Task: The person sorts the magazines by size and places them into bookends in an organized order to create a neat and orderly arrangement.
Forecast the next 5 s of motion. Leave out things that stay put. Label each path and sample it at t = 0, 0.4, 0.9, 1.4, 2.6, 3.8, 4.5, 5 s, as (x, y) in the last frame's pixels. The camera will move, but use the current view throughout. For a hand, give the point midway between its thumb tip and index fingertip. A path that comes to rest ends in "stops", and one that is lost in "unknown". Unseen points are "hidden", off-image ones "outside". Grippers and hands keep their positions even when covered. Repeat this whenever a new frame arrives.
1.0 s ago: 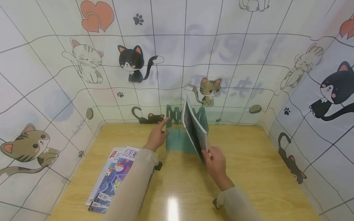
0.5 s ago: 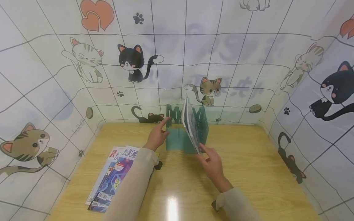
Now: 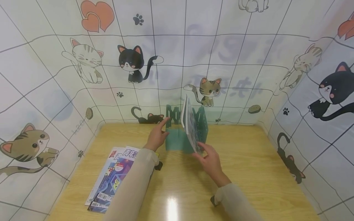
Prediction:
left hand: (171, 125) (171, 125) (171, 125) (171, 125) (171, 125) (172, 126) (172, 125) (166, 130)
right hand: (197, 149) (197, 145) (196, 144) (196, 143) (206, 130) (205, 126) stops

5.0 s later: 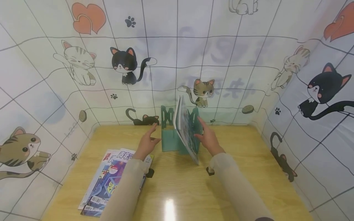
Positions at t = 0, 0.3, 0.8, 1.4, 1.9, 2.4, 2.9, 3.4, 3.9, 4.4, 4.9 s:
purple illustrated magazine: (114, 184) (114, 184) (114, 184) (114, 184) (120, 184) (122, 184) (126, 185) (132, 186) (135, 185) (137, 184) (141, 179)
left hand: (160, 131) (153, 142) (147, 149) (142, 155) (136, 159) (131, 161) (128, 163) (128, 163) (127, 163) (128, 160) (133, 156)

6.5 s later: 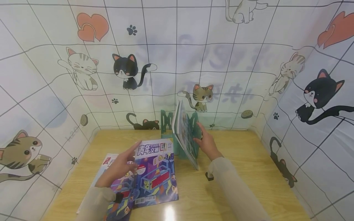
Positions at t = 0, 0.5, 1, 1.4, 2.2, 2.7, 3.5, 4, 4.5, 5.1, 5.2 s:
purple illustrated magazine: (155, 172) (165, 179) (165, 179) (165, 179) (165, 179) (166, 179) (169, 180) (172, 183) (172, 183) (165, 177) (164, 175)
left hand: (141, 153) (148, 156) (152, 161) (155, 165) (159, 163) (161, 162) (162, 166) (165, 169) (165, 170) (158, 165) (156, 164)

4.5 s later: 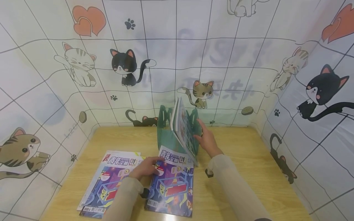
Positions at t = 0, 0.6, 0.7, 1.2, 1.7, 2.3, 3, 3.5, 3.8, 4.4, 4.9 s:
purple illustrated magazine: (171, 180) (164, 174) (164, 172) (163, 165) (163, 158) (164, 149) (163, 140) (163, 136) (164, 135) (167, 134) (168, 133)
left hand: (165, 167) (157, 162) (156, 161) (154, 156) (153, 150) (154, 144) (155, 138) (156, 137) (158, 137) (163, 137) (166, 138)

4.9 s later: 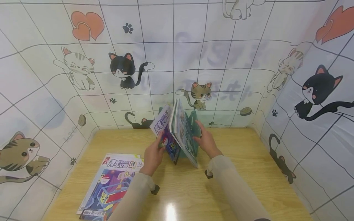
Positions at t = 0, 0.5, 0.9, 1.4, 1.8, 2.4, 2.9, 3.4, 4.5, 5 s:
left hand: (165, 139) (169, 138) (171, 137) (172, 139) (172, 143) (161, 148) (148, 154) (142, 156) (128, 163) (125, 165)

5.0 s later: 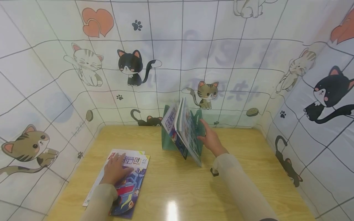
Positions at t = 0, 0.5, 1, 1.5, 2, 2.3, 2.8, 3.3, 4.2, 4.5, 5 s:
purple illustrated magazine: (120, 182) (121, 182) (128, 185) (127, 187) (128, 188) (128, 187) (129, 185) (133, 180) (140, 175) (142, 172) (147, 167)
left hand: (131, 161) (130, 161) (128, 163) (127, 164) (125, 165) (126, 164) (129, 160) (131, 157) (136, 152) (138, 150) (139, 147)

